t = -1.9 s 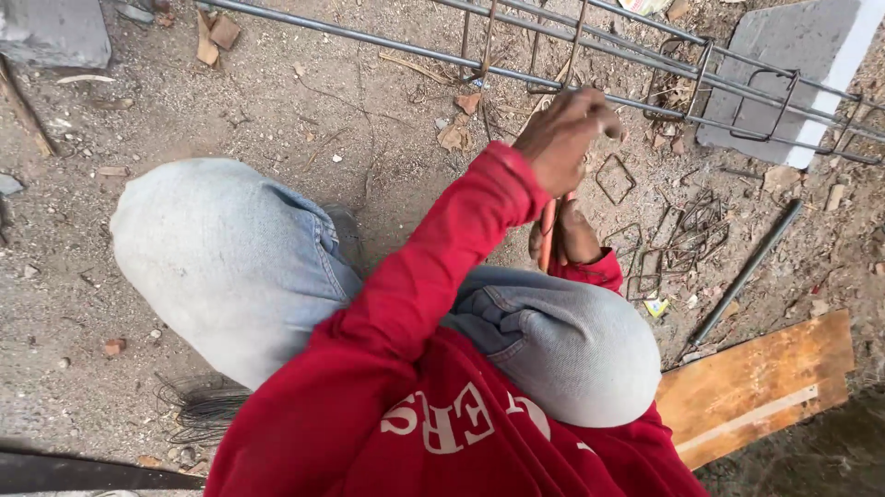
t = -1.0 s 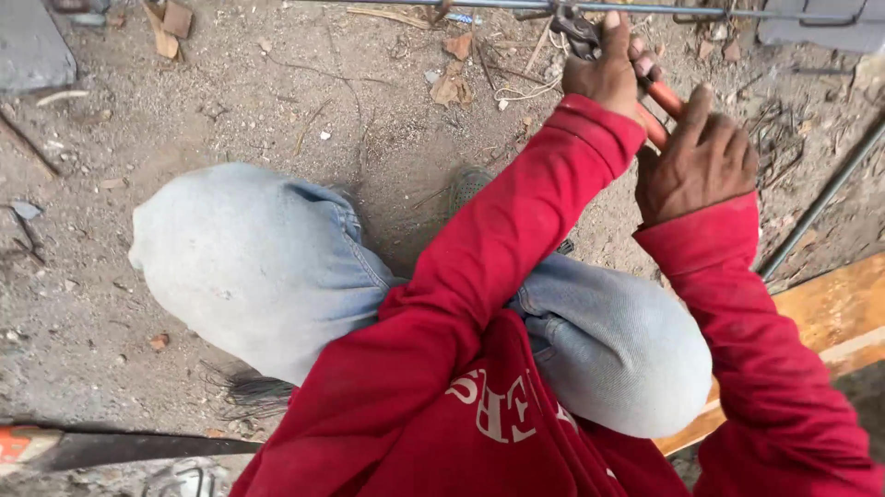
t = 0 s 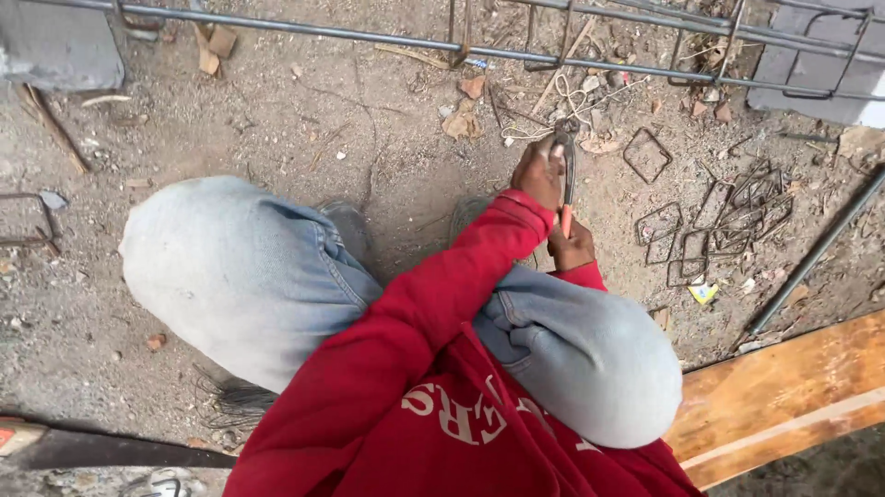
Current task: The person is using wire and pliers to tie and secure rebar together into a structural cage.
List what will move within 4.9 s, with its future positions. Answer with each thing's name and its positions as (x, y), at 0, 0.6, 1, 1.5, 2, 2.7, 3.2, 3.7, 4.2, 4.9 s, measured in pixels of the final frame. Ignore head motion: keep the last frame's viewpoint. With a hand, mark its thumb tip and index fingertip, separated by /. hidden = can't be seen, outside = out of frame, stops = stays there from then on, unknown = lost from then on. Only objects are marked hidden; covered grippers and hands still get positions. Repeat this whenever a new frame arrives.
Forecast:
thin tie wire: hidden hidden hidden hidden hidden outside outside (550, 3) outside outside
rectangular steel stirrup: (459, 30) outside outside outside outside stops
left hand: (558, 155)/(558, 135) outside outside outside outside outside outside outside outside outside
right hand: (548, 225)/(547, 221) (633, 84)/(635, 66) outside outside outside outside outside (540, 53)/(525, 67) outside outside

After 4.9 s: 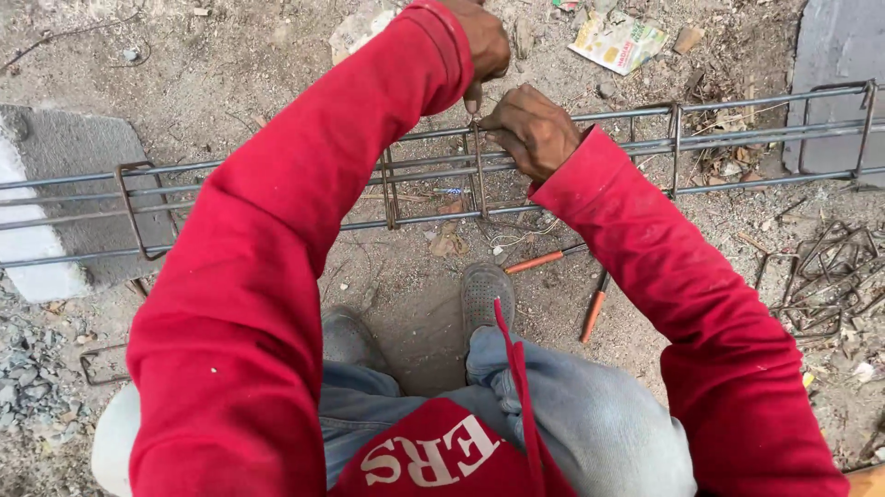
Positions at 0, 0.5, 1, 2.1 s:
orange-handled pliers: (581, 273) (581, 273) (581, 273) (676, 329)
thin tie wire: (474, 121) hidden hidden (389, 17)

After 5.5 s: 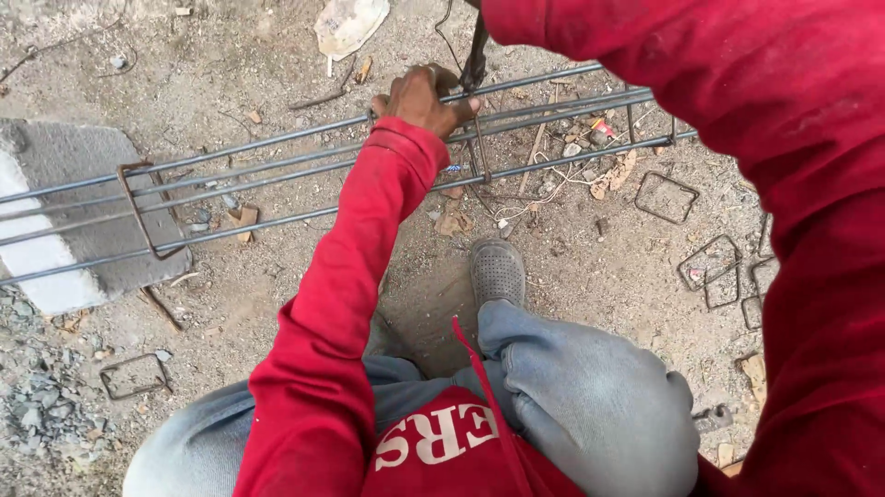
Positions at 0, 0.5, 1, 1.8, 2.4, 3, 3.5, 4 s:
orange-handled pliers: hidden hidden (479, 4) outside (444, 33) outside outside (432, 23)
left hand: (473, 103)/(449, 83) (467, 37)/(454, 35) (518, 37)/(485, 59) outside (496, 63)/(485, 57) outside outside outside

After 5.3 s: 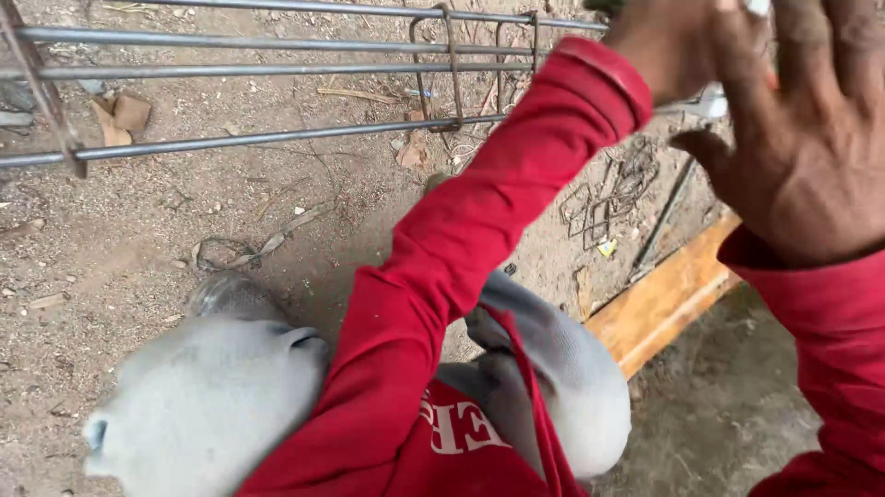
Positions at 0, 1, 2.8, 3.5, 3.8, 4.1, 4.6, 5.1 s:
orange-handled pliers: hidden (558, 254) (520, 273) stops
thin tie wire: hidden (520, 193) (316, 204) (363, 191) (378, 205) (380, 192) (379, 186) (383, 183)
rectangular steel stirrup: (437, 69) (437, 69) (377, 108) (402, 140) (426, 164) (437, 163) (447, 185) (447, 185)
right hand: (770, 111)/(820, 53) (551, 286)/(544, 277) (345, 169)/(299, 27) (380, 138)/(372, 124) (389, 145)/(394, 138) (398, 160)/(399, 159) (403, 149)/(400, 146) (408, 139)/(403, 140)

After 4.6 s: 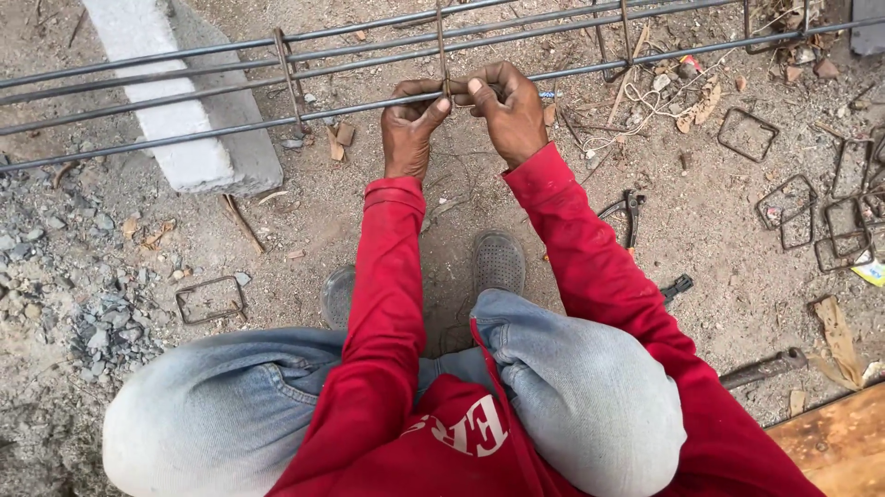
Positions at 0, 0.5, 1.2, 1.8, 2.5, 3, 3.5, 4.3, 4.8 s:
thin tie wire: (454, 124) (459, 122) (431, 132) (447, 138) (433, 127) (441, 127) (440, 120) (447, 121) (435, 119)
left hand: (447, 101)/(434, 86) (454, 100)/(444, 86) (421, 114)/(409, 102) (426, 112)/(409, 102) (429, 118)/(417, 109) (434, 119)/(421, 110) (430, 117)/(419, 108) (440, 133)/(443, 112) (427, 125)/(431, 105)
right hand: (472, 83)/(472, 82) (478, 72)/(475, 76) (433, 103)/(438, 101) (460, 128)/(455, 119) (429, 86)/(446, 94) (446, 85)/(462, 84) (450, 91)/(447, 83) (446, 120)/(455, 123) (439, 115)/(444, 108)

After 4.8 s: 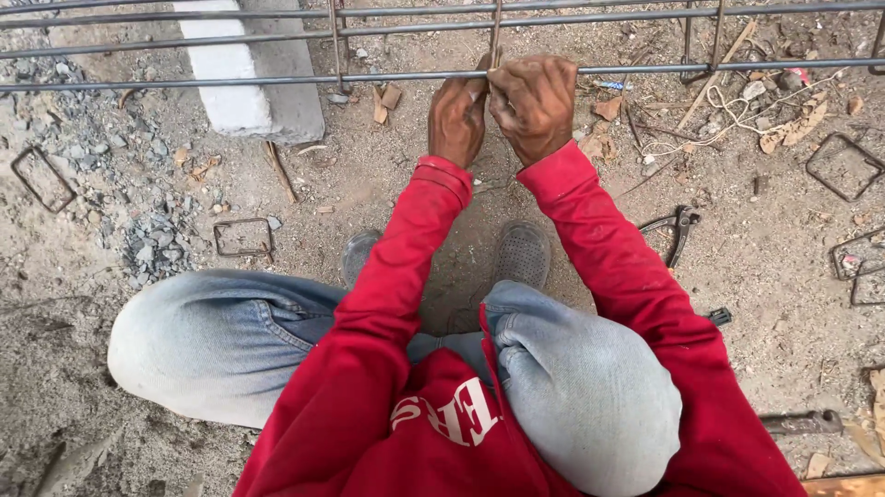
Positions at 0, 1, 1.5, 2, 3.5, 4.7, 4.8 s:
orange-handled pliers: (672, 237) (672, 237) (672, 237) (672, 237) (505, 219) (478, 223) (467, 195)
thin tie wire: (489, 83) (521, 79) (523, 89) (503, 76) hidden hidden hidden
left hand: (483, 88)/(490, 67) (572, 37)/(558, 26) (527, 66)/(520, 58) (486, 62)/(491, 51) (488, 118)/(493, 106) (492, 161)/(488, 146) (498, 164)/(492, 130)
right hand: (494, 79)/(498, 71) (501, 100)/(496, 87) (527, 97)/(539, 102) (524, 83)/(519, 79) (503, 251)/(519, 199) (469, 188)/(502, 193) (432, 220)/(477, 190)

